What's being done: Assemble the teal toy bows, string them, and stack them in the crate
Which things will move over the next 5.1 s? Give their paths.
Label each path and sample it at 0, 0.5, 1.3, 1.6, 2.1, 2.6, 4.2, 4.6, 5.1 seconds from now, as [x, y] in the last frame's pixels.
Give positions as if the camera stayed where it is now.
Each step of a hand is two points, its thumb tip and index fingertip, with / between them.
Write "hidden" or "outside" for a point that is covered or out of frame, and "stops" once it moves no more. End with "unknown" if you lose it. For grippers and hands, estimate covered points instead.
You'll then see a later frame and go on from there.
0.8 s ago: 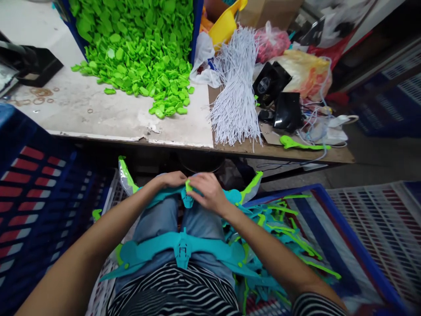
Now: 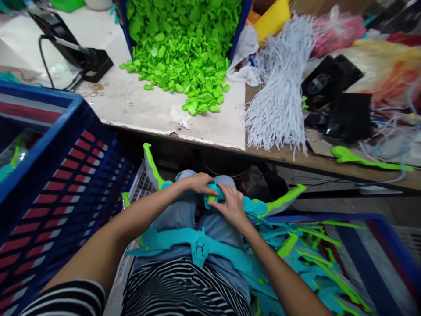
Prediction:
teal toy bow: [200, 246] [200, 246] [200, 246] [200, 246] [199, 248] [196, 249] [193, 247] [195, 244] [195, 239]
green plastic cap: [212, 199] [216, 192] [211, 192] stops
green plastic cap: hidden hidden hidden hidden hidden [231, 119] [196, 244] [213, 238] [207, 246]
left hand: [217, 196]/[208, 191] [167, 195]/[166, 174] [149, 186]/[153, 174] [180, 222]/[184, 208] [205, 282]/[211, 233] [194, 276]/[205, 237] [198, 237]/[194, 239] [202, 252]/[199, 246] [188, 237]/[196, 221]
right hand: [210, 199]/[214, 183] [219, 199]/[213, 183] [166, 168]/[167, 165] [176, 151]/[176, 150] [192, 110]/[193, 109] [230, 123]/[228, 118] [196, 256]/[192, 247] [214, 246]/[213, 233] [205, 256]/[204, 243]

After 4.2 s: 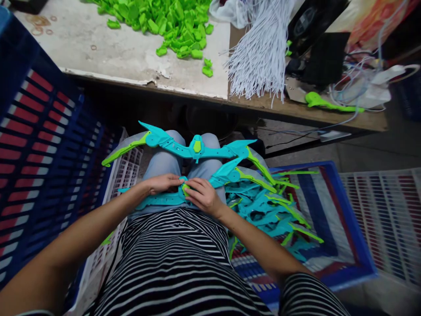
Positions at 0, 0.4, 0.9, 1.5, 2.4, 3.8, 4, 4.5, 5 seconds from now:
teal toy bow: [184, 192] [185, 190] [185, 187] [186, 192] [195, 197] [191, 181] stops
green plastic cap: [185, 189] [201, 179] [196, 187] [187, 190] [195, 195] hidden hidden hidden hidden
green plastic cap: [207, 72] [207, 72] [207, 72] [207, 72] [207, 72] [207, 72] [210, 81] [212, 83] [190, 183]
left hand: [187, 181]/[184, 187] [191, 191]/[189, 191] [178, 184]/[185, 172] [188, 180]/[189, 177] [187, 205]/[191, 192] [190, 173]/[186, 173] [190, 173]/[186, 173] [191, 174]/[188, 173] [195, 175]/[188, 178]
right hand: [186, 197]/[182, 191] [201, 185]/[200, 175] [194, 195]/[193, 185] [185, 196]/[185, 189] [202, 200]/[197, 188] [208, 70]/[206, 71] [211, 71]/[207, 76] [207, 85]/[207, 82] [190, 190]/[186, 182]

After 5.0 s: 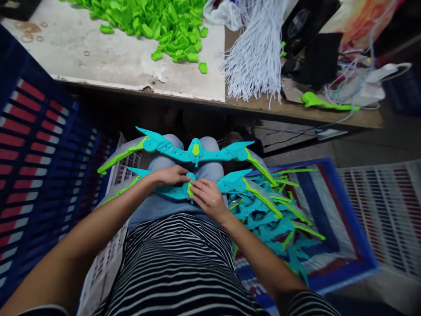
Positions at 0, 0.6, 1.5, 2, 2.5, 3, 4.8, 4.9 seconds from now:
teal toy bow: [189, 189] [188, 186] [186, 187] [182, 184] [182, 184] [175, 182] [178, 186] [181, 186]
green plastic cap: [190, 189] [188, 188] [186, 188] [183, 182] [183, 182] [175, 181] [177, 185] hidden
white string: hidden hidden hidden hidden hidden [293, 148] [224, 208] [224, 208]
left hand: [195, 180]/[188, 183] [193, 181]/[190, 179] [189, 184]/[184, 182] [190, 156]/[184, 149] [185, 158]/[180, 152] [249, 205]/[243, 209] [177, 186]/[181, 179] [199, 187]/[202, 174]
right hand: [190, 196]/[187, 188] [185, 191]/[191, 171] [184, 190]/[186, 170] [223, 141]/[219, 140] [282, 109]/[276, 108] [279, 206]/[275, 206] [299, 114]/[294, 108] [295, 78]/[289, 76]

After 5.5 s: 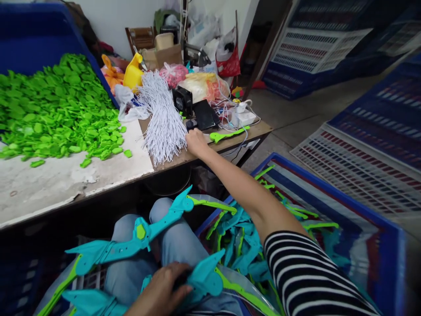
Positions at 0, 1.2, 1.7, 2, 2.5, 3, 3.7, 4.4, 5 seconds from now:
teal toy bow: [141, 234] [136, 238] [148, 227] [148, 227] [151, 226] [149, 220] [154, 222] [119, 246] [149, 238]
green plastic cap: [141, 231] [138, 233] [124, 241] [110, 248] [116, 245] hidden hidden hidden hidden
white string: [184, 132] [207, 170] [173, 224] [145, 249] [132, 296] [106, 296] [119, 257] [99, 277] [118, 260]
left hand: [188, 288]/[192, 268] [234, 218]/[236, 223] [117, 233]/[123, 237] [40, 279]/[52, 279] outside/[77, 307] outside outside/[1, 267] outside [9, 275]/[20, 265]
right hand: [190, 137]/[187, 140] [237, 218]/[230, 220] unknown

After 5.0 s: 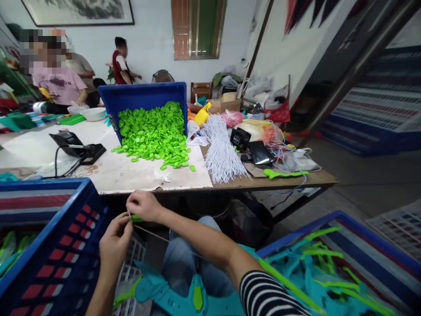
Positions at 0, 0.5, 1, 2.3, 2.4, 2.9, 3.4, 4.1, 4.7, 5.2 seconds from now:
teal toy bow: [207, 243] [214, 238] [204, 244] [203, 244] [204, 244] [207, 246] stops
teal toy bow: [197, 298] [197, 298] [197, 298] [197, 298] [197, 298] [197, 298] [194, 314] [202, 310] outside outside
white string: [184, 249] [213, 253] [214, 262] [211, 270] [213, 270] [225, 281] [129, 281] stops
left hand: [132, 223]/[131, 221] [133, 231]/[136, 229] [114, 226]/[115, 224] [126, 229]/[129, 228] [126, 228]/[130, 228] [127, 233]/[129, 236] outside outside outside outside
right hand: [130, 205]/[130, 208] [142, 182]/[141, 186] [123, 233]/[121, 237] [128, 223]/[128, 229] [130, 222]/[129, 229] [131, 227]/[131, 234] [106, 306]/[99, 309] [113, 306]/[108, 288] outside/[115, 296] outside/[114, 301]

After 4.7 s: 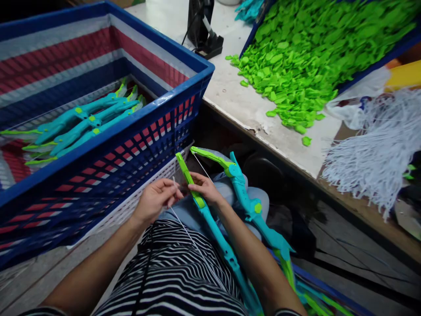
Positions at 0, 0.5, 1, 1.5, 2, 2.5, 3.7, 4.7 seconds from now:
teal toy bow: [227, 252] [227, 253] [225, 256] [229, 256] [237, 242] [240, 234] [243, 235] [237, 251]
white string: [194, 241] [188, 231] [190, 229] [195, 230] [217, 203] [241, 242] [245, 238] [203, 233]
left hand: [181, 187]/[179, 189] [175, 166]/[177, 171] [179, 165]/[179, 155] [187, 165]/[185, 160] [200, 168]/[201, 166] [208, 142]/[201, 143] [209, 150]/[206, 148] [179, 199]/[183, 194]
right hand: [187, 187]/[183, 174] [187, 189]/[183, 176] [184, 190]/[181, 176] [183, 156]/[182, 157] [262, 119]/[249, 129] [203, 153]/[195, 152] [209, 147]/[203, 150] [247, 197]/[254, 188]

